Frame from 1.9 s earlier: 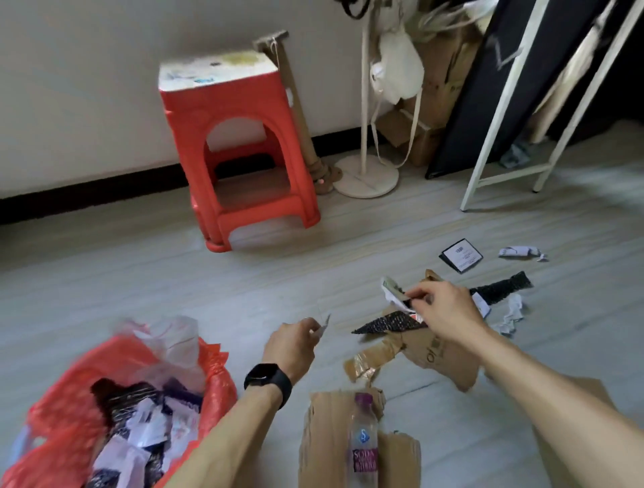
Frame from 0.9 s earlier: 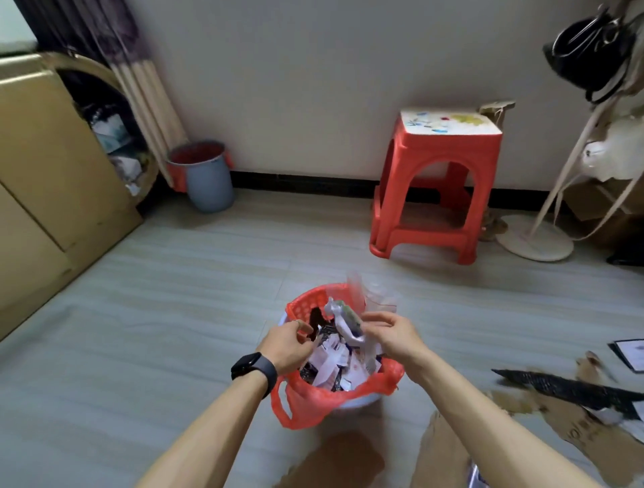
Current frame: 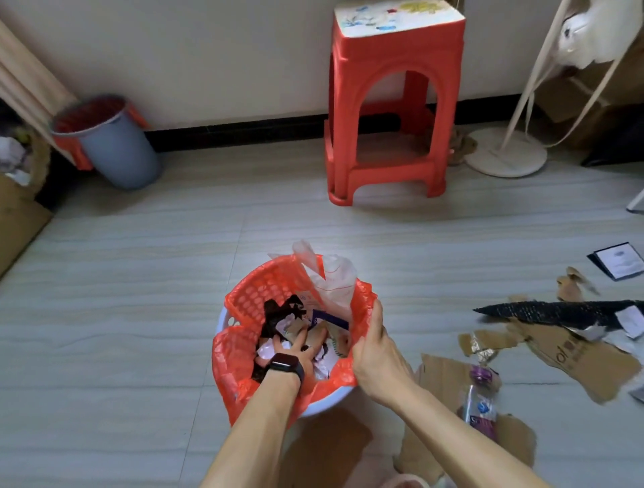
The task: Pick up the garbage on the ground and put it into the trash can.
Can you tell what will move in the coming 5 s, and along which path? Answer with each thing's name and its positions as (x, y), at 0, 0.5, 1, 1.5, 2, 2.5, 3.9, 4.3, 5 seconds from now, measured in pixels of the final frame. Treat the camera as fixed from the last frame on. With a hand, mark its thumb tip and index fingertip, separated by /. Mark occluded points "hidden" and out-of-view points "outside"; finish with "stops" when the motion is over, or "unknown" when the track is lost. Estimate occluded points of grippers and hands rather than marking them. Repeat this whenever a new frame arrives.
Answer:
crumpled strip of brown packing tape: (487, 342) (487, 342) (487, 342) (487, 342) (487, 342) (496, 341) (349, 283) (298, 314) (298, 334)
crumpled white printed packet: hidden outside outside outside outside (640, 392) (452, 297) hidden hidden
left hand: (318, 373)/(324, 327) (326, 350)/(328, 322) (526, 338)/(532, 311) (605, 370)/(612, 354) (513, 347)/(522, 333) (493, 357)/(496, 344) (308, 293)/(315, 290) (289, 330)/(282, 311) (509, 375)/(513, 366)
right hand: (359, 336)/(377, 293) (364, 338)/(384, 300) outside outside outside outside (484, 312)/(484, 319) (381, 326)/(371, 299) (594, 429)/(588, 409)

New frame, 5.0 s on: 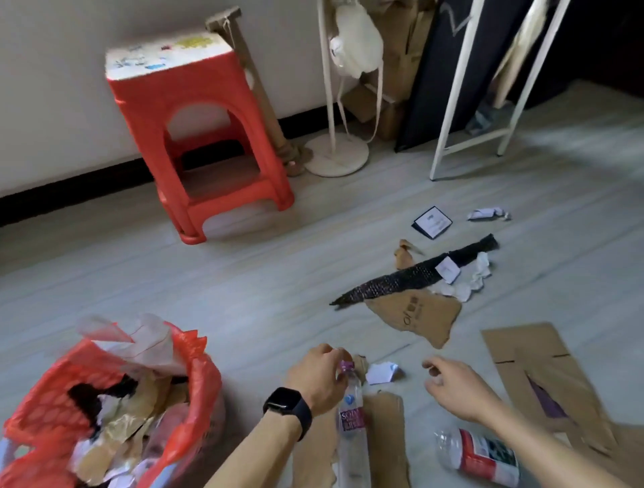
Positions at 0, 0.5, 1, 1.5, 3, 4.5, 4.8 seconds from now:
torn white paper scrap: (381, 373) (388, 342) (394, 312) (400, 284) hidden hidden hidden
black bubble wrap strip: (415, 276) (415, 276) (415, 276) (430, 273) (309, 367) (95, 422) (131, 385)
crumpled white tissue strip: (470, 282) (470, 282) (470, 282) (470, 282) (337, 291) hidden hidden
pointed torn cardboard piece: (569, 402) (569, 402) (542, 383) (489, 320) (409, 363) (199, 405) (212, 365)
left hand: (346, 367)/(352, 355) (395, 366)/(396, 359) (430, 335)/(426, 330) (398, 283)/(398, 283) (359, 312)/(336, 314) (159, 438)/(146, 398) (190, 414)/(174, 369)
right hand: (425, 381)/(423, 363) (454, 398)/(446, 379) (536, 390)/(553, 370) (495, 306)/(498, 315) (399, 338)/(374, 324) (185, 389)/(180, 385) (200, 347)/(194, 341)

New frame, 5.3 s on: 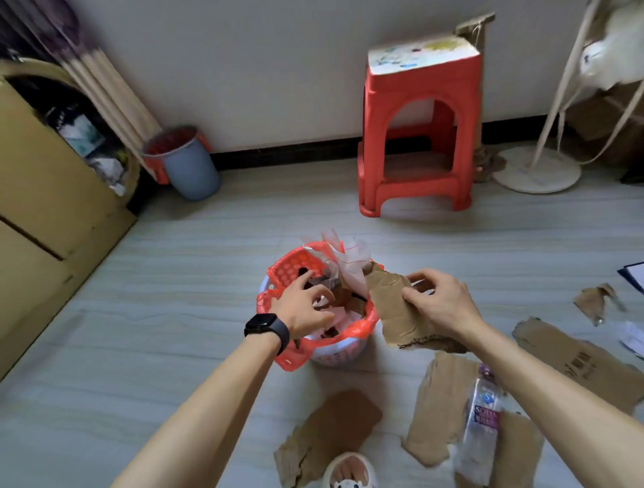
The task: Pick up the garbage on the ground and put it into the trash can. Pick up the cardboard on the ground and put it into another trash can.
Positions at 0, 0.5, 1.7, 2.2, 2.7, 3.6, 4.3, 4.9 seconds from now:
pointed torn cardboard piece: (402, 312) (393, 369) (282, 351) (188, 278) (189, 278) outside outside (101, 29)
oblong torn cardboard strip: (327, 435) (327, 435) (134, 366) (96, 292) (143, 304) outside outside (84, 71)
left hand: (333, 315)/(335, 299) (338, 403)/(333, 398) (112, 354)/(114, 355) (91, 280)/(81, 287) (132, 296)/(131, 301) outside outside (67, 61)/(79, 71)
right hand: (404, 290)/(403, 286) (401, 348)/(401, 343) (276, 312)/(274, 296) (185, 256)/(191, 254) (193, 260)/(196, 252) outside outside (110, 21)/(111, 23)

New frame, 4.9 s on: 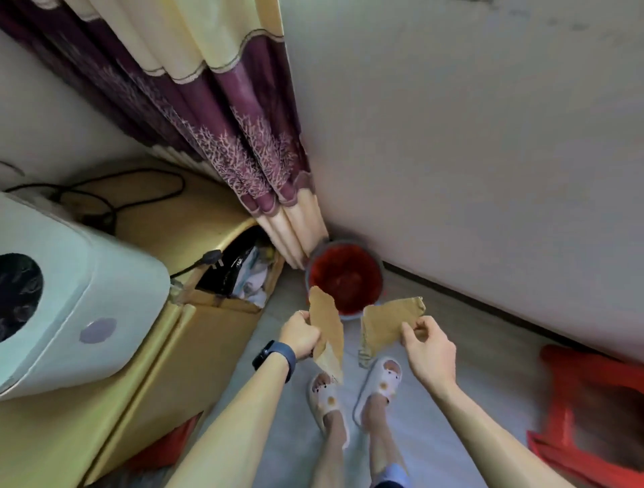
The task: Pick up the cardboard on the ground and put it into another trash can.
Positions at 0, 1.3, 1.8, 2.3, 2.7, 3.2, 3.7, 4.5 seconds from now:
left hand: (314, 332)/(317, 324) outside unknown
right hand: (408, 324)/(411, 335) outside unknown

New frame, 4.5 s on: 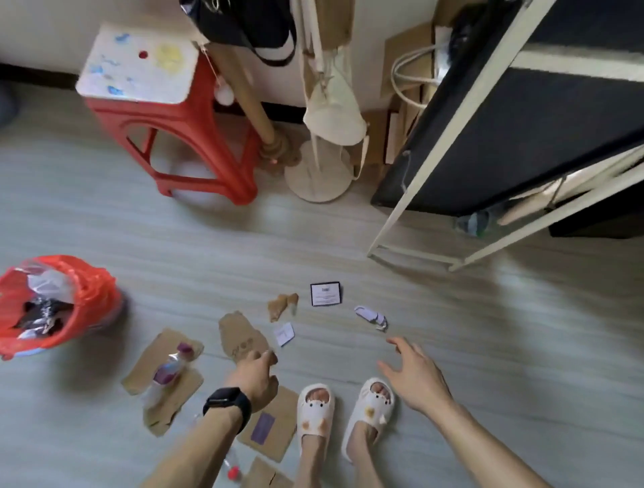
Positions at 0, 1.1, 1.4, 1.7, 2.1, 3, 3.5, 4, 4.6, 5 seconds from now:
small white paper tag: (285, 334) (286, 331) (269, 343) (241, 378) (54, 445) outside outside hidden hidden hidden
black-edged white label card: (325, 294) (327, 295) (324, 306) (316, 358) (222, 361) outside (53, 322) (44, 329) stops
rolled white paper scrap: (369, 316) (330, 308) (325, 310) (323, 360) (247, 323) (49, 306) (91, 290) (68, 298) stops
small twisted brown tape scrap: (281, 305) (281, 305) (281, 305) (281, 305) (281, 305) (281, 305) (281, 305) (281, 305) (281, 305) (279, 326)
left hand: (273, 375)/(275, 359) (284, 334)/(282, 330) (266, 348)/(266, 339) (238, 384)/(230, 371) (29, 470)/(43, 450) outside outside (23, 348)/(35, 340) (246, 340)/(243, 328) (240, 360)/(246, 336)
right hand: (381, 362)/(386, 340) (323, 312)/(327, 307) (321, 314)/(328, 308) (305, 368)/(314, 368) (170, 401)/(185, 397) outside outside (65, 340)/(86, 325) (274, 320)/(284, 307) (281, 322)/(283, 317)

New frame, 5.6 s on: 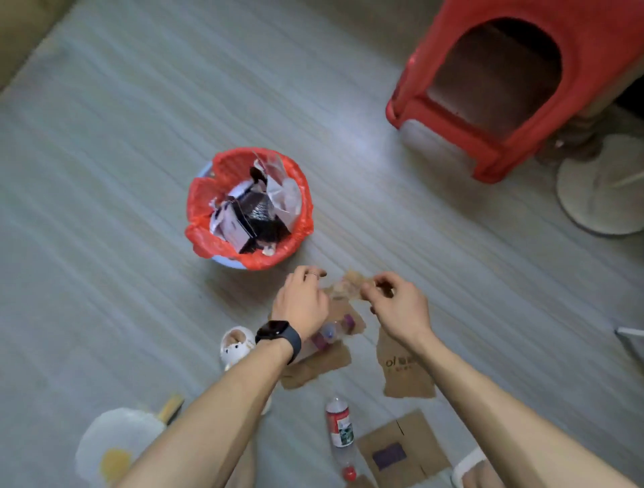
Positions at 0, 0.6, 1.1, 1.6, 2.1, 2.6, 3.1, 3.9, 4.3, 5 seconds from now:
small twisted brown tape scrap: (350, 285) (243, 191) (243, 191) (243, 191) (243, 191) (243, 191) (243, 191) (243, 191) (243, 191) hidden
flat cardboard with purple label: (402, 451) (402, 451) (402, 451) (402, 451) (401, 446) outside outside outside outside hidden
left hand: (319, 289)/(323, 273) (188, 273)/(200, 236) (213, 341)/(231, 309) outside/(385, 476) (389, 462)/(378, 420) outside outside/(371, 456) outside outside unknown
right hand: (365, 286)/(367, 290) (217, 225)/(244, 215) (277, 354)/(305, 345) outside outside outside outside outside outside unknown

